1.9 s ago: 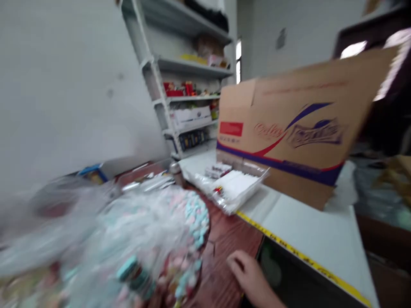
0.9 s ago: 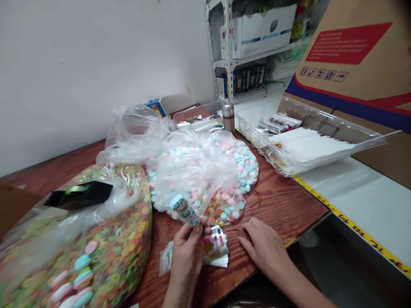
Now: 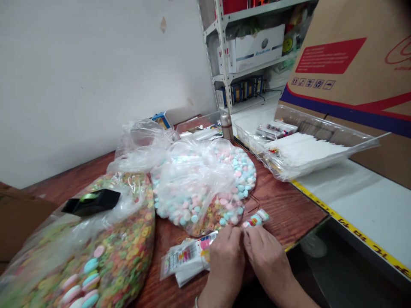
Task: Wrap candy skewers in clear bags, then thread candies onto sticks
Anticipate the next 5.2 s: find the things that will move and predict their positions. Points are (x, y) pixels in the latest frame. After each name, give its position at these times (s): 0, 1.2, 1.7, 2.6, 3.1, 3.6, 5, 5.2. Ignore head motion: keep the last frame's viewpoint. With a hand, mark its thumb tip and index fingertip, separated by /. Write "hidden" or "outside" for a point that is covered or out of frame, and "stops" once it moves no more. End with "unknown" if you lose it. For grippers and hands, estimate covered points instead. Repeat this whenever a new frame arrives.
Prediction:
wrapped pastel candy skewer: (253, 222) (244, 208) (256, 216) (198, 300) outside hidden hidden hidden
clear printed candy bag: hidden hidden hidden hidden hidden (196, 257) (188, 237) (175, 272)
left hand: (239, 235)/(244, 237) (244, 222)/(244, 221) (251, 229)/(264, 232) outside/(215, 301) outside unknown
right hand: (248, 234)/(243, 239) (251, 227)/(247, 230) (265, 217)/(263, 223) outside unknown

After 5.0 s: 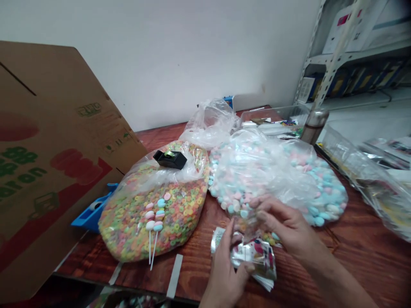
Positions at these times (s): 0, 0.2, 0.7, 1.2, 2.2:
clear printed candy bag: (247, 227) (233, 251) (230, 247) (208, 259) (160, 286)
left hand: (252, 262)/(236, 223) (251, 251)/(248, 243) (230, 244)/(222, 239) unknown
right hand: (258, 215)/(257, 221) (235, 241)/(237, 248) (245, 249)/(243, 251) (257, 262)/(247, 248) unknown

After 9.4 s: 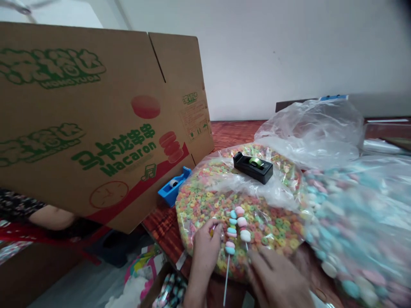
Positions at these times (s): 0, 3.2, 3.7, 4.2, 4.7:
clear printed candy bag: (213, 231) (242, 236) (238, 259) (249, 259) (259, 255)
blue and pink candy skewer: (231, 237) hidden (256, 221) stops
left hand: (221, 224)/(225, 225) (251, 228)/(247, 216) (229, 220)/(229, 209) (229, 228)/(227, 211) (243, 245)/(246, 236)

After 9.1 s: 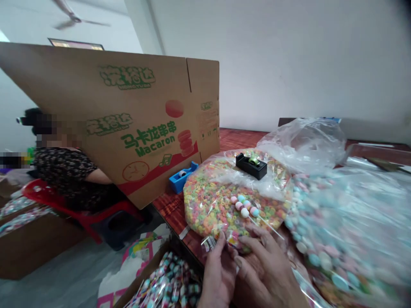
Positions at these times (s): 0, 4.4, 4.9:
clear printed candy bag: (223, 241) outside outside
blue and pink candy skewer: (249, 206) outside outside
left hand: (227, 233)/(227, 233) outside (385, 278)/(380, 277)

